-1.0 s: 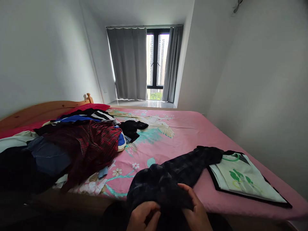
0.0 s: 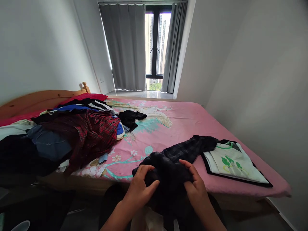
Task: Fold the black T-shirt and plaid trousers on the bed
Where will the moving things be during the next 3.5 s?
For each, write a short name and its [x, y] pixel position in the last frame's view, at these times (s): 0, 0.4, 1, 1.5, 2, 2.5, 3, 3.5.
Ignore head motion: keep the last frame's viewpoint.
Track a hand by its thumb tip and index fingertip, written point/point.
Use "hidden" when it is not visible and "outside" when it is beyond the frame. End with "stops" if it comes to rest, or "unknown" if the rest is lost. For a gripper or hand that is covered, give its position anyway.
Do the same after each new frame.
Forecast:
dark plaid trousers: [172, 167] [170, 163] [166, 160] [163, 160] [165, 159] [167, 157] [172, 165] [175, 167]
left hand: [153, 179]/[153, 168] [147, 169]/[148, 157] [141, 147]/[140, 148] [143, 154]/[142, 146] [142, 151]/[142, 142] [138, 145]/[142, 144] [139, 148]/[142, 149] [137, 149]/[136, 152]
right hand: [184, 175]/[181, 160] [193, 158]/[187, 146] [187, 154]/[185, 139] [180, 160]/[177, 149] [184, 147]/[184, 145] [190, 148]/[190, 145] [201, 187]/[192, 172] [202, 174]/[190, 164]

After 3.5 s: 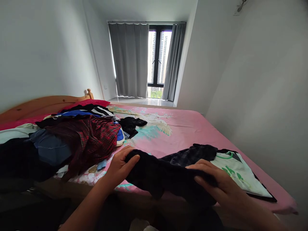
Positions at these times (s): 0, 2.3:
dark plaid trousers: [173, 175] [182, 170]
left hand: [137, 155]/[137, 159] [174, 161]/[176, 183]
right hand: [199, 182]/[188, 172] outside/[154, 209]

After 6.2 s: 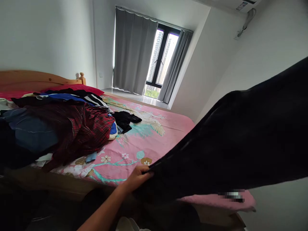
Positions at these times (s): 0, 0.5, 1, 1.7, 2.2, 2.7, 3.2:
dark plaid trousers: [226, 149] [202, 148] [183, 182] [162, 165] [162, 165] [165, 170] [168, 170]
left hand: [153, 172]/[151, 178] [116, 152]/[108, 156] [106, 163]/[109, 160] [101, 167]/[106, 162] [103, 161]/[103, 161] [100, 165]/[100, 160] [103, 162]/[95, 167]

